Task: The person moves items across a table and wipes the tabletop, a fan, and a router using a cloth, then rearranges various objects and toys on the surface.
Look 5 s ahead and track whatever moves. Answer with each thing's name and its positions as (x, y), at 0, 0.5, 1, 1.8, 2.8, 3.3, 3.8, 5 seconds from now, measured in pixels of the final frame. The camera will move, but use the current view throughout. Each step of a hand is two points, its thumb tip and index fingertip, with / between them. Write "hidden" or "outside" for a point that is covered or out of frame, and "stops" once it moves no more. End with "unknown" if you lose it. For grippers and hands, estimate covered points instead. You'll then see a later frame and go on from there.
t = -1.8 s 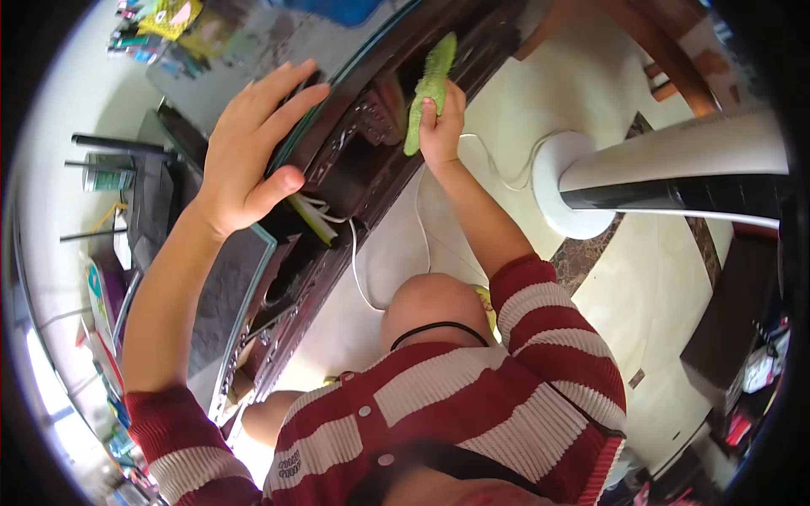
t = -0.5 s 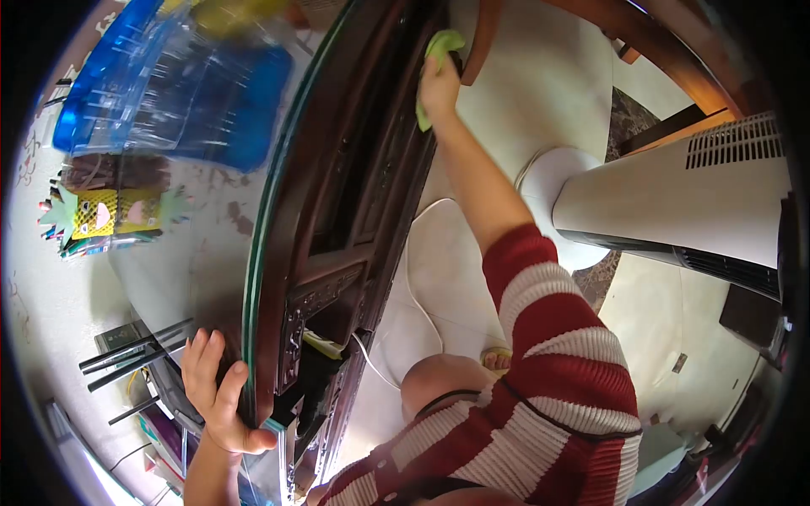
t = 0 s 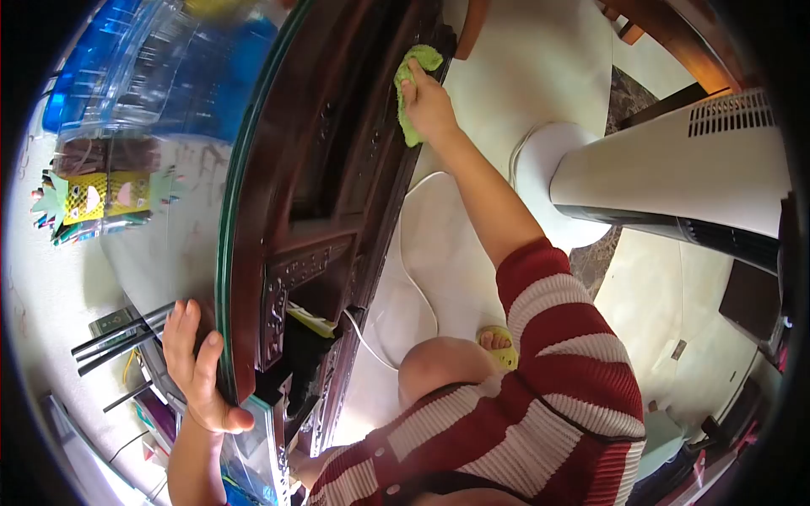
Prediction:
green cleaning cloth: (411, 86) (387, 161) (435, 29) (412, 104) (427, 98) (445, 56) (442, 92) (423, 280)
left hand: (255, 427)/(213, 328) (255, 427)/(213, 331) (250, 426)/(219, 344) (242, 411)/(224, 348) (241, 424)/(217, 354) (249, 427)/(218, 356) (249, 426)/(217, 349) (249, 423)/(205, 360)
right hand: (405, 82)/(411, 62) (383, 150)/(398, 130) (446, 3)/(439, 8) (402, 111)/(416, 89) (427, 88)/(432, 67) (438, 35)/(448, 35) (431, 74)/(441, 72) (391, 265)/(394, 253)

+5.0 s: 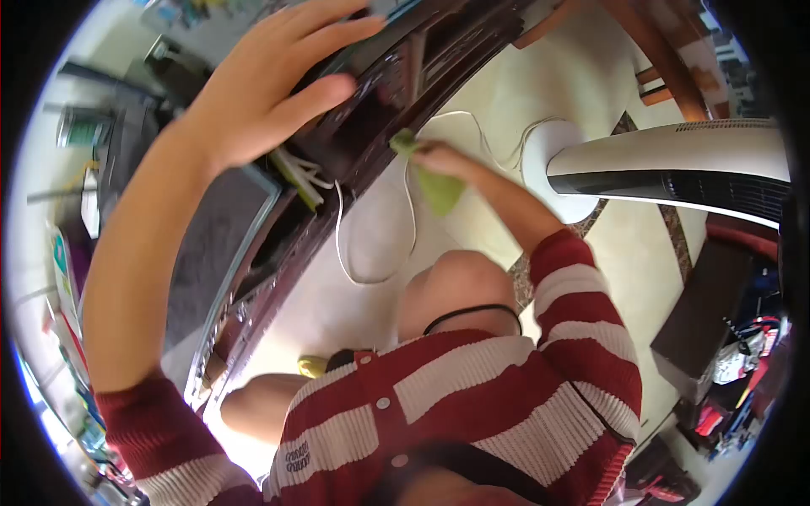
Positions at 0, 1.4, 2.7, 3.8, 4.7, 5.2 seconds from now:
green cleaning cloth: (434, 180) (369, 188) (400, 134) (279, 112) (249, 93) (216, 54)
left hand: (361, 97)/(369, 18) (249, 332)/(226, 303) (240, 344)/(203, 303) (214, 365)/(181, 324) (215, 315)/(194, 287) (217, 331)/(196, 308)
right hand: (415, 153)/(416, 149) (363, 192)/(381, 171) (382, 141)/(395, 136) (254, 80)/(265, 55) (236, 99)/(224, 92) (214, 68)/(219, 54)

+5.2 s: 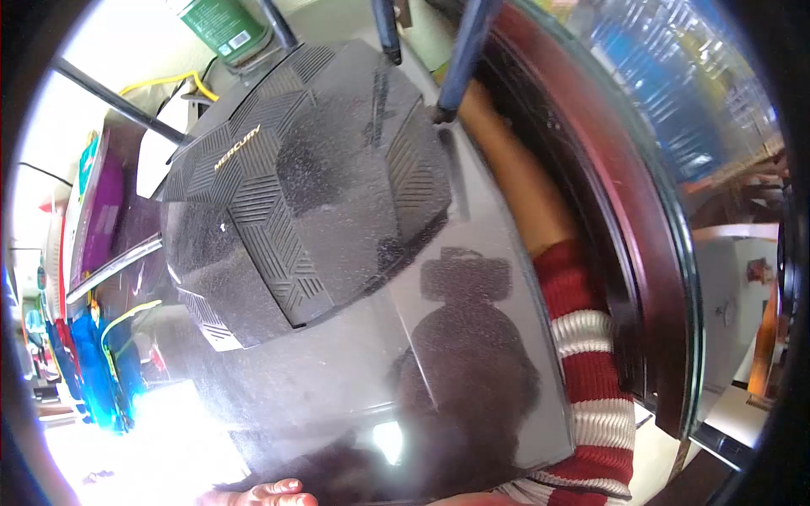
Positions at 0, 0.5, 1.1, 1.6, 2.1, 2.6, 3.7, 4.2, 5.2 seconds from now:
green cleaning cloth: (443, 76) (535, 208) (490, 233) (528, 342) (635, 329) (594, 436) (255, 154) (297, 120) (362, 148)
black router with antennas: (304, 190) (304, 190) (304, 190) (304, 190) (304, 190) (304, 190) (250, 192) (299, 154) (317, 161)
left hand: outside outside outside outside outside outside (109, 321)/(146, 290) (134, 226)/(127, 198) (191, 232)/(176, 188)
right hand: (433, 91)/(443, 78) (539, 168)/(541, 151) (492, 189)/(500, 168) (526, 366)/(519, 352) (694, 348)/(678, 329) (592, 503)/(629, 453) (92, 249)/(74, 107) (195, 190)/(221, 103) (211, 199)/(208, 118)

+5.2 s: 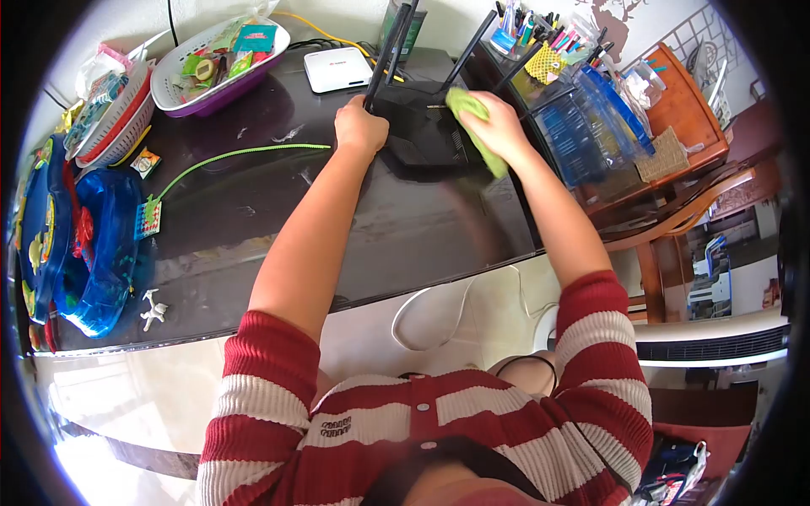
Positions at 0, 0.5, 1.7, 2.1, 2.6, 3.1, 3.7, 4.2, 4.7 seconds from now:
green cleaning cloth: (475, 126) (415, 129) (463, 140) (385, 94) (452, 177) (437, 185) (417, 186) stops
black router with antennas: (420, 126) (428, 130) (410, 128) (399, 141) (404, 133) (355, 65) (310, 63) (299, 64) (304, 71)
green can with silver lid: (401, 30) (401, 30) (401, 30) (401, 30) (401, 30) (401, 30) (402, 12) (547, 48) (582, 87)
left hand: (374, 123)/(363, 99) (370, 121)/(365, 102) (357, 105)/(351, 103) (364, 105)/(340, 98) (361, 103)/(348, 104) (276, 61)/(287, 61) (242, 65)/(252, 65) (243, 70)/(248, 69) (250, 70)/(257, 67)
right hand: (460, 116)/(461, 96) (425, 140)/(406, 126) (455, 144)/(456, 122) (380, 97)/(377, 79) (458, 194)/(460, 169) (432, 194)/(433, 157) (386, 23)/outside (557, 36)/(578, 35) (578, 74)/(610, 80)

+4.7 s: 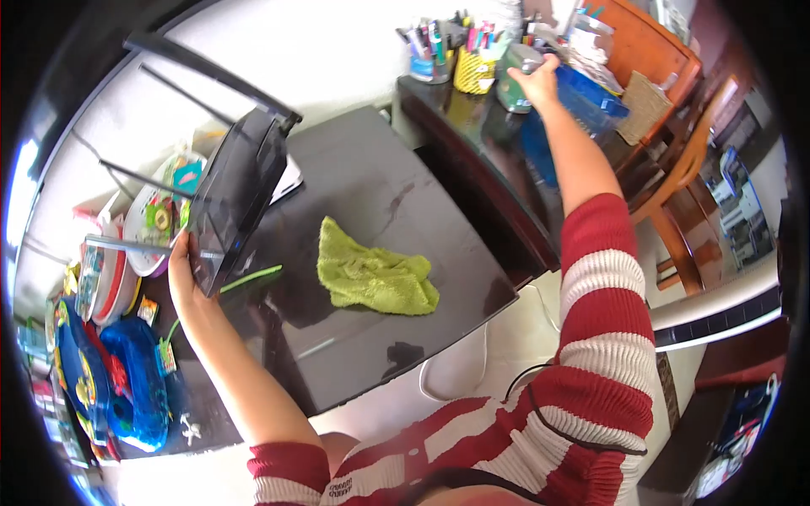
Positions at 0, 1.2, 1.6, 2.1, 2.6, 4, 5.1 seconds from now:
green cleaning cloth: (375, 275) (304, 139) (400, 147) (392, 222) (386, 219) (463, 283) (382, 225)
black router with antennas: (238, 196) (236, 180) (235, 177) (262, 178) (273, 177) (359, 124) (352, 147)
left hand: (184, 230)/(190, 223) (187, 233)/(195, 220) (188, 230)/(198, 216) (208, 216)/(212, 213) (218, 209)/(225, 206) (322, 116)/(308, 127) (322, 472)/(317, 463)
right hand: (507, 67)/(546, 55) (296, 141)/(299, 125) (385, 146)/(398, 133) (389, 244)/(381, 213) (385, 244)/(370, 212) (470, 314)/(469, 284) (360, 245)/(362, 211)

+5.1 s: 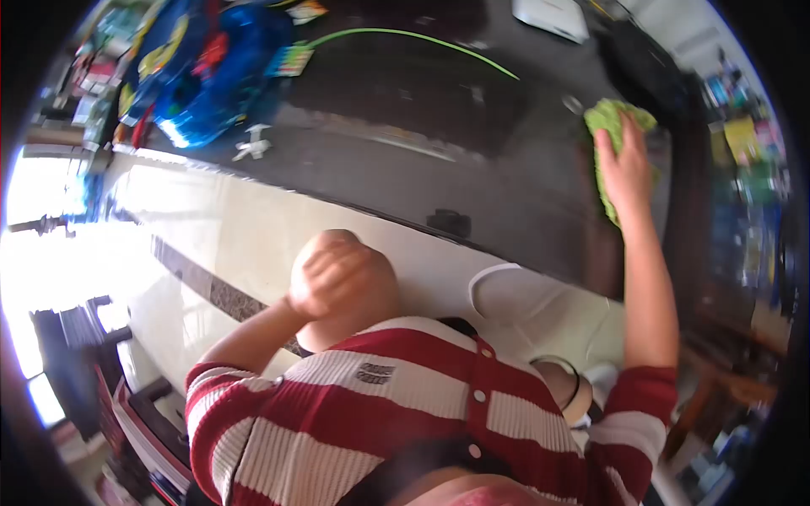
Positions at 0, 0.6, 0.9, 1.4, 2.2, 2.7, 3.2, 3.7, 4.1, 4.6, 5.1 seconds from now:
green cleaning cloth: (610, 139) (500, 125) (519, 153) (499, 140) (509, 140) stops
black folding chair: hidden (252, 493) (252, 493) (252, 493) (178, 419) (287, 327) (286, 328) (294, 304) (262, 310) hidden hidden
left hand: (355, 284)/(363, 272) (287, 276)/(281, 261) (290, 374)/(287, 363) (274, 446)/(270, 435) (265, 278)/(271, 276) (251, 247)/(258, 248) (245, 227)/(251, 229) (240, 227)/(245, 226) (184, 209)/(187, 197) (219, 235)/(231, 213) (266, 249)/(283, 238)
right hand: (599, 133)/(620, 114) (466, 140)/(477, 102) (457, 151)/(486, 101) (454, 133)/(484, 76) (386, 142)/(442, 104) (385, 143)/(445, 109) unknown

